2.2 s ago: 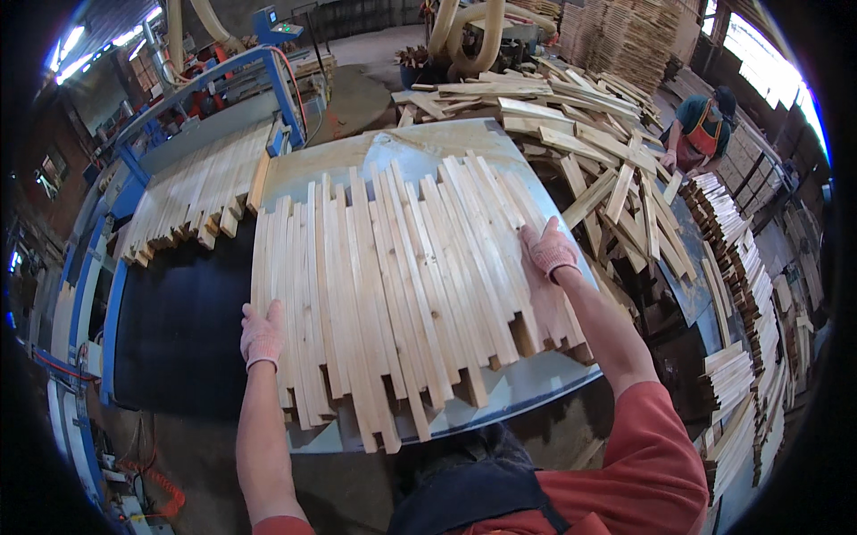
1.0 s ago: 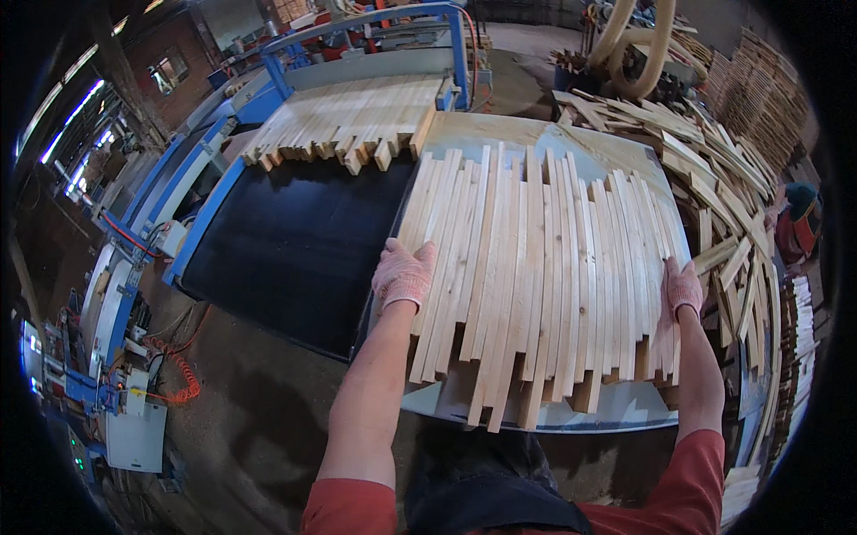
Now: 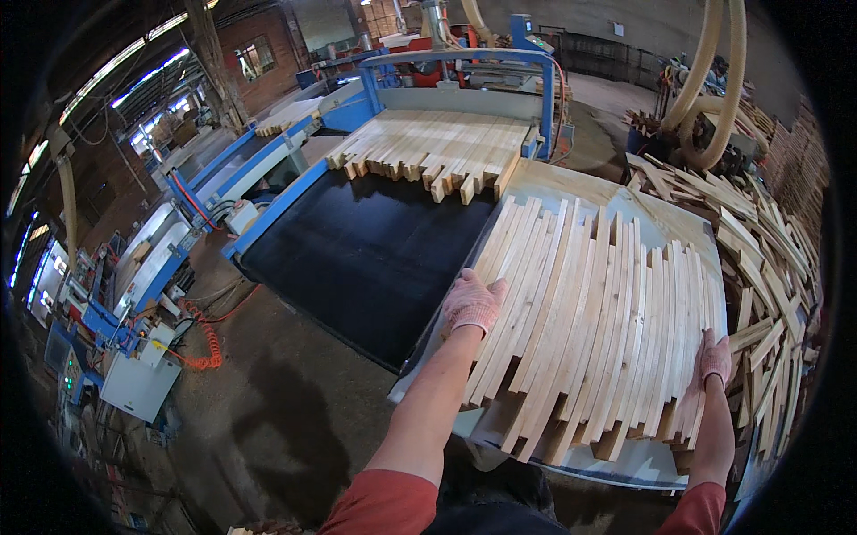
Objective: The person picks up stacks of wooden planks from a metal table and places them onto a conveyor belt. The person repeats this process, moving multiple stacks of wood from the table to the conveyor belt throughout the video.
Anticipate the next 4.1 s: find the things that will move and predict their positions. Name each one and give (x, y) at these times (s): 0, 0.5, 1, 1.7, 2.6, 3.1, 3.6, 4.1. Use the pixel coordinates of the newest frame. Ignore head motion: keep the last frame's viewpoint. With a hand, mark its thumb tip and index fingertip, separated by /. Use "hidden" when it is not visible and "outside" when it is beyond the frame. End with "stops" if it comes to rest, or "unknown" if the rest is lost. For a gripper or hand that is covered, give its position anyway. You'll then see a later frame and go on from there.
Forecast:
left hand: (501, 280)/(465, 280) (508, 283)/(469, 274) (512, 281)/(473, 272) (516, 279)/(477, 271) (492, 277)/(455, 274) stops

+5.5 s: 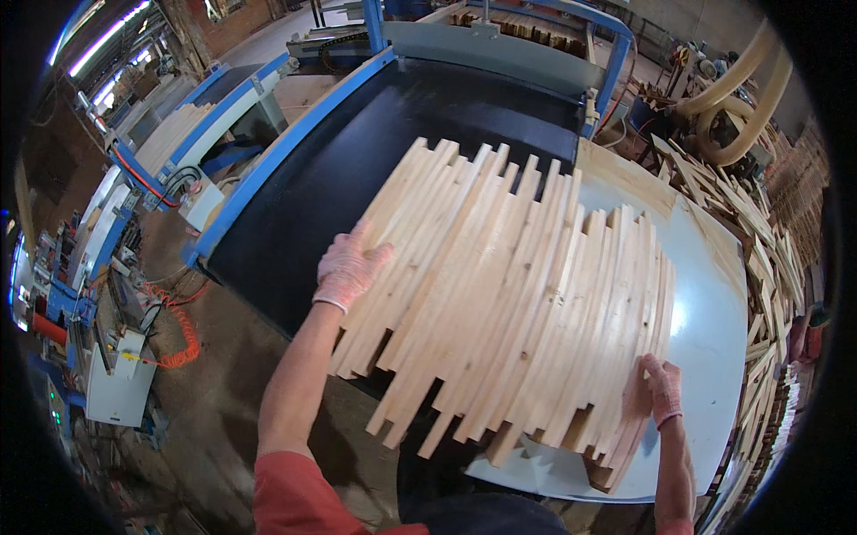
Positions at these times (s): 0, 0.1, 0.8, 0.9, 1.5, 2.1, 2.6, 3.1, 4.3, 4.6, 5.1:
wide batch of wooden planks: (502, 294) (437, 269) (370, 206) (401, 199) hidden hidden hidden hidden hidden hidden hidden
pair of flat wooden planks: hidden hidden hidden hidden (718, 450) (718, 450) (718, 450) (718, 450) (743, 416) stops
left hand: (387, 249)/(361, 219) (327, 225)/(309, 198) (284, 161)/(265, 150) (313, 142)/(295, 127) (634, 393)/(639, 390) (630, 463)/(627, 454) (665, 471)/(661, 463) (699, 467)/(701, 458) (728, 414)/(737, 416) (705, 488)/(695, 489) (705, 503)/(703, 501)
right hand: (648, 357)/(645, 374) (599, 343)/(601, 361) (449, 275)/(463, 278) (445, 276)/(455, 284) (578, 469)/(576, 455) (545, 514)/(538, 508) (618, 511)/(613, 514) (668, 492)/(661, 490) (690, 495)/(679, 496) (698, 500)/(695, 498) (691, 522)/(690, 515)

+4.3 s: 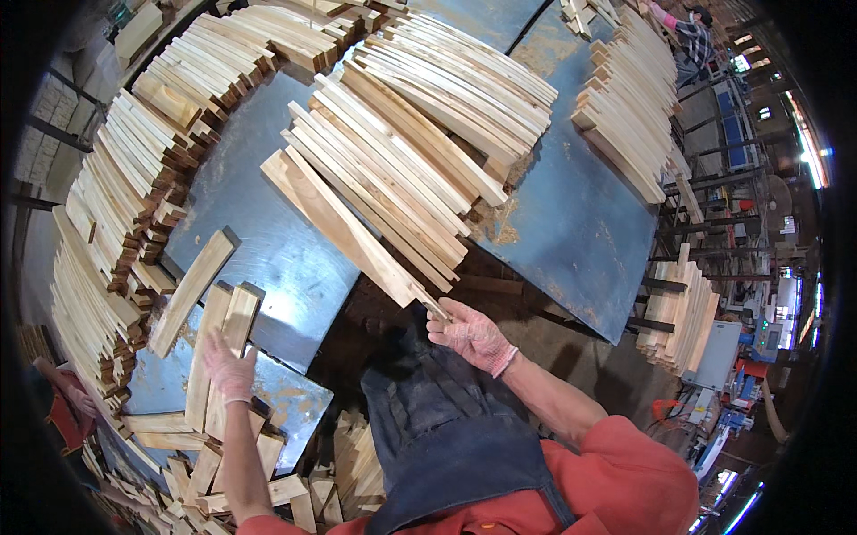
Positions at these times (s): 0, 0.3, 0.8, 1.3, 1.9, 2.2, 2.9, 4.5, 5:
small bundle of wooden planks: (382, 181) (382, 181) (382, 181) (382, 181) (382, 181) (382, 181) (363, 201) (345, 197) (355, 202)
yellowish wooden plank: (364, 230) (364, 233) (358, 222) (425, 155) (420, 130) (430, 136) (370, 143) hidden hidden
pale flat wooden plank: (332, 225) (332, 225) (332, 225) (312, 249) (318, 272) (334, 254) hidden hidden hidden
left hand: (251, 355)/(214, 327) (363, 270)/(377, 266) (394, 246)/(379, 233) (430, 260)/(419, 254) (363, 285)/(328, 298) (364, 257)/(360, 264) (383, 248)/(358, 266) (337, 236)/(317, 248) (358, 244)/(323, 262)
right hand: (449, 325)/(440, 301) (448, 316)/(431, 300) (481, 260)/(457, 260) (460, 205)/(461, 197) (467, 177)/(470, 162) (459, 162)/(463, 147) (402, 176)/(401, 157) (405, 185)/(414, 165) (370, 172)/(388, 167)

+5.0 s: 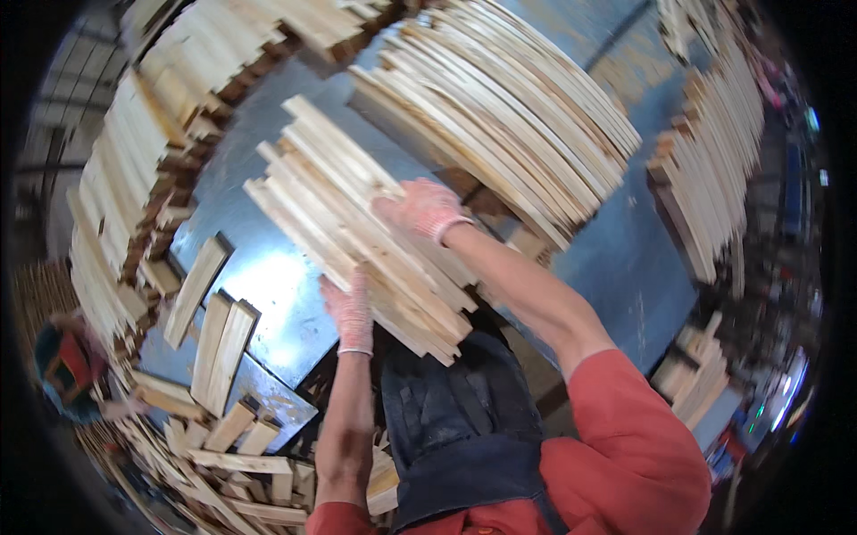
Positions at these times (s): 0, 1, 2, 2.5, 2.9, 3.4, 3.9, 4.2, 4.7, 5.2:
small bundle of wooden planks: (362, 227) (450, 531) outside outside outside outside outside outside outside outside
wide wooden plank with a knot: hidden hidden hidden outside outside outside outside outside outside (478, 534)
left hand: (360, 268)/(325, 271) (462, 497)/(426, 499) outside/(466, 529) outside outside outside/(467, 534) outside (513, 534)/outside (505, 533)/outside (510, 531)/outside
right hand: (380, 200)/(408, 186) (427, 496)/(416, 473) outside/(433, 525) outside outside outside/(439, 528) outside/(489, 531) outside/(498, 534) (495, 527)/(484, 530) (491, 528)/(484, 530)

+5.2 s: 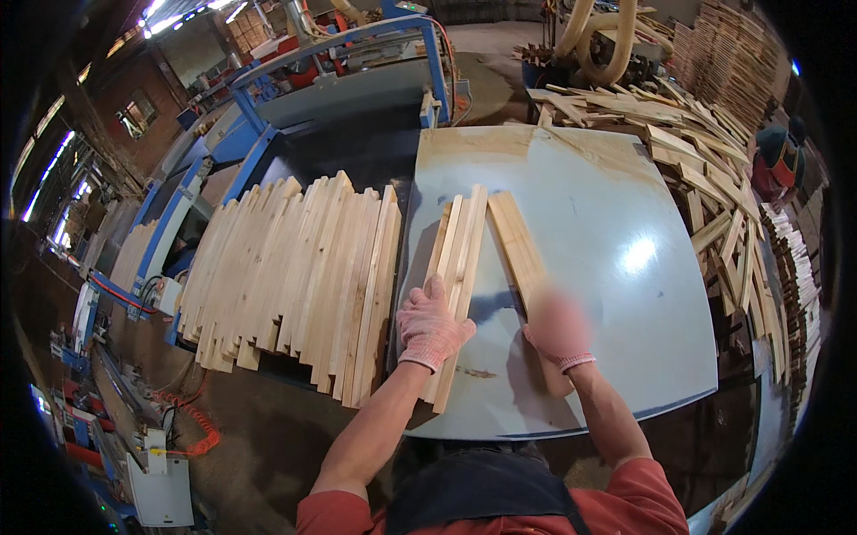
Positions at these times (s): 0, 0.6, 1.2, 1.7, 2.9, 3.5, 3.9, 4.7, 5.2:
wide wooden plank with a knot: (529, 288) (563, 303) (544, 322) (523, 341) (667, 401) (735, 387) (764, 373) (781, 243) hidden
left hand: (464, 326)/(430, 280) (352, 309)/(317, 271) (170, 288)/(156, 281) (212, 270)/(215, 259) (647, 377)/(643, 375) (766, 327)/(762, 334) (739, 406)/(729, 408) (769, 255)/(767, 252) (788, 286)/(788, 277)
right hand: (535, 323)/(543, 310) (572, 329)/(573, 313) (547, 353)/(544, 353) (519, 365)/(513, 358) (632, 434)/(624, 437) (681, 450)/(677, 446) (746, 394)/(739, 394) (756, 376)/(747, 380) (760, 362)/(749, 368)

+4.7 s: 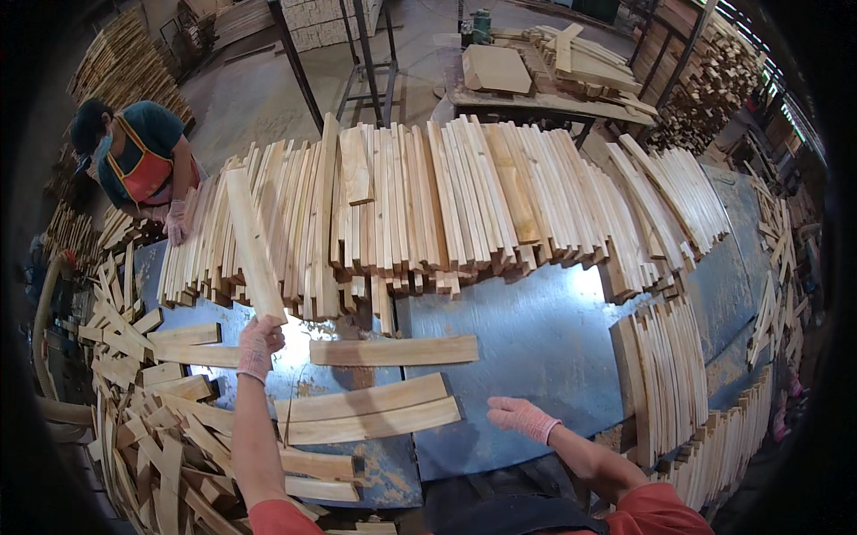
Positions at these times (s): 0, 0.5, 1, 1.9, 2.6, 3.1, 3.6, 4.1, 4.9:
wide batch of wooden planks: (422, 198) (422, 198) (422, 198) (422, 198) (422, 198) (422, 201) (434, 202) (434, 207) (463, 339)
left hand: (272, 317)/(268, 316) (351, 189)/(336, 178) (387, 215)/(372, 198) (592, 454)/(588, 451) (435, 334)/(416, 331) (373, 273)/(332, 280) (383, 286)/(363, 283) (364, 210)/(344, 202) (399, 375)/(376, 352)
right hand: (491, 415)/(491, 404) (470, 413)/(472, 404) (462, 364)/(464, 353) (620, 444)/(624, 440) (560, 330)/(569, 309) (524, 242)/(536, 231) (516, 234)/(523, 235) (518, 175)/(523, 169) (540, 337)/(534, 329)

